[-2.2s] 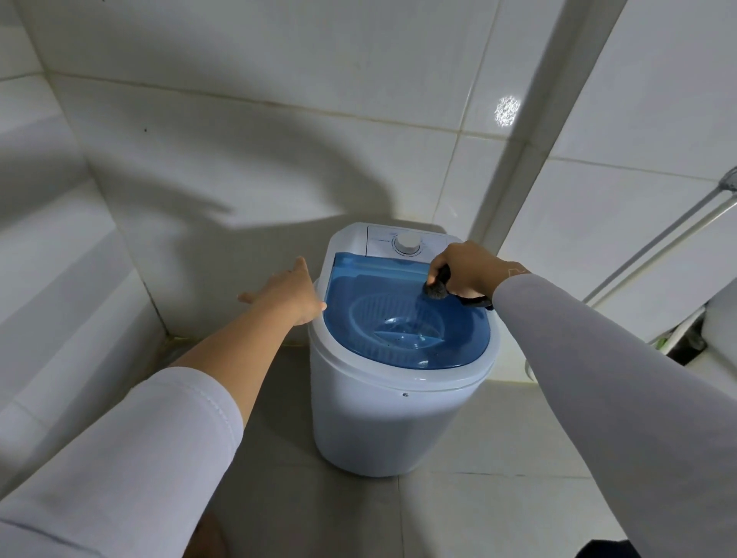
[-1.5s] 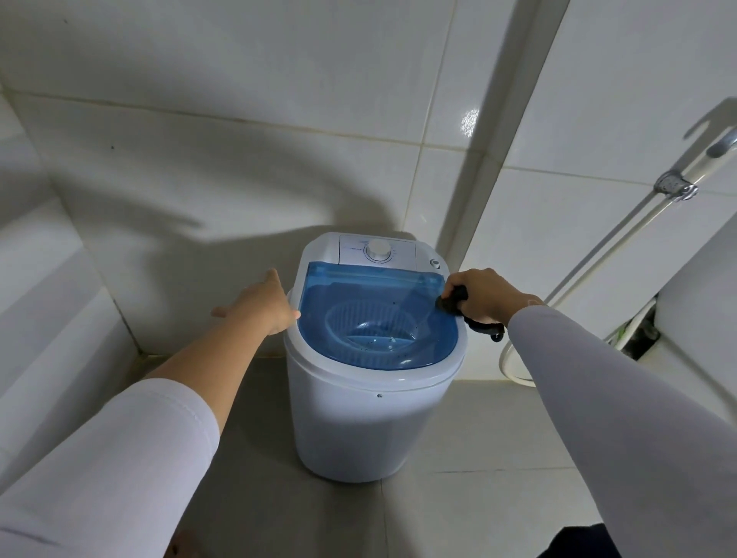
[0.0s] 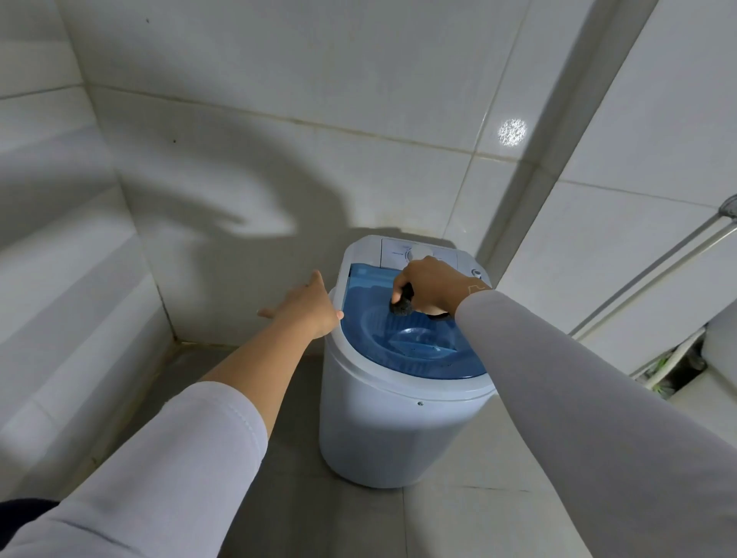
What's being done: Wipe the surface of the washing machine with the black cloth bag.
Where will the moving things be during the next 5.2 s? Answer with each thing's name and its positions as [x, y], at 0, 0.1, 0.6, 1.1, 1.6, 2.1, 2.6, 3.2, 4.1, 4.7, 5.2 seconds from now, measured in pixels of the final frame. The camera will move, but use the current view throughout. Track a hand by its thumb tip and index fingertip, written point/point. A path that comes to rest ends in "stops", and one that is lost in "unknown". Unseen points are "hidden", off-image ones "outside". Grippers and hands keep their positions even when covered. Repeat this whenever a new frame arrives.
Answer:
black cloth bag: [408, 304] [409, 304] [469, 318] [509, 333] [418, 289] [358, 311] [395, 316] [466, 329] [450, 312] [374, 330] [454, 341]
left hand: [340, 311]/[314, 270] [336, 310]/[310, 269] [338, 310]/[312, 267] [339, 311]/[313, 268] [355, 321]/[322, 275] [360, 334]/[317, 285] [355, 333]/[317, 282] [354, 332]/[316, 286] [359, 338]/[324, 301] [372, 355]/[326, 300] [371, 355]/[329, 309]
right hand: [418, 295]/[392, 302] [418, 295]/[394, 302] [472, 313]/[453, 314] [515, 328]/[489, 329] [420, 275]/[391, 274] [362, 305]/[343, 307] [406, 308]/[382, 316] [471, 326]/[450, 327] [452, 300]/[426, 298] [379, 324]/[356, 322] [460, 339]/[435, 339]

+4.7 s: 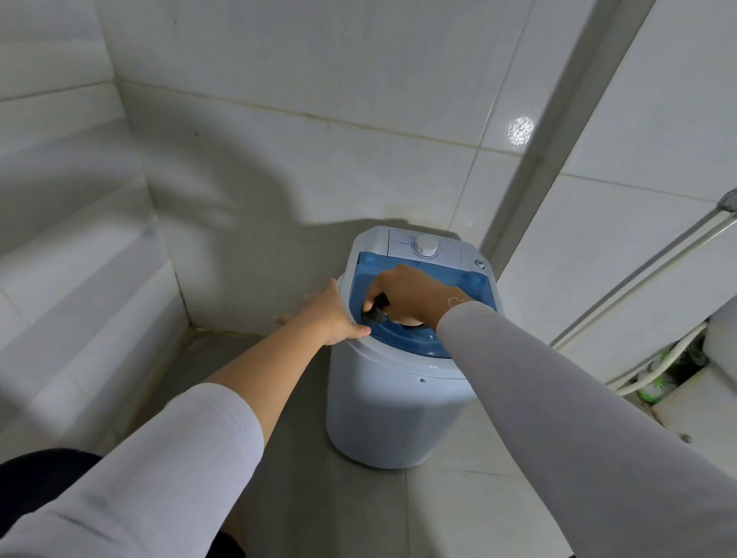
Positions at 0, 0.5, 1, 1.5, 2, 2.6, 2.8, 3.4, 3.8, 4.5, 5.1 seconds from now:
black cloth bag: [379, 311] [454, 322] [515, 346] [386, 308] [378, 329] [442, 349] [470, 353] [504, 320] [449, 314] [447, 312] [420, 317]
left hand: [377, 333]/[334, 285] [376, 334]/[337, 294] [372, 331]/[334, 288] [350, 316]/[343, 274] [346, 311]/[338, 270] [374, 335]/[350, 282] [377, 339]/[356, 289] [408, 330]/[376, 276] [403, 336]/[368, 276] stops
right hand: [384, 305]/[362, 304] [460, 320]/[436, 321] [511, 336]/[489, 341] [393, 301]/[366, 299] [378, 325]/[359, 322] [445, 344]/[425, 342] [472, 347]/[452, 349] [501, 323]/[486, 315] [457, 314]/[440, 292] [448, 332]/[432, 304] [423, 315]/[406, 312]

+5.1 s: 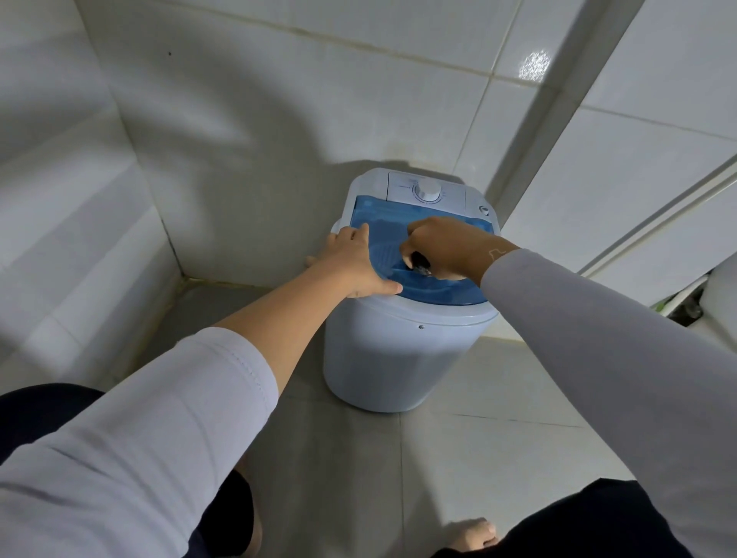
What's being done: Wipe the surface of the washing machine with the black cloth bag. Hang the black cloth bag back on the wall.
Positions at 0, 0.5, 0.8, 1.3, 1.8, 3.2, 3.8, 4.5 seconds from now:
black cloth bag: [420, 263] [418, 257] [424, 266] [464, 257] [476, 209] [303, 114] outside hidden
left hand: [400, 288]/[363, 221] [400, 288]/[362, 221] [401, 289]/[361, 221] [404, 283]/[370, 231] [446, 158]/[444, 156] [261, 71]/[268, 69] outside unknown
right hand: [423, 261]/[405, 259] [411, 265]/[400, 252] [422, 263]/[408, 260] [457, 245]/[454, 230] [471, 157]/[467, 154] [336, 71]/[334, 68] outside unknown

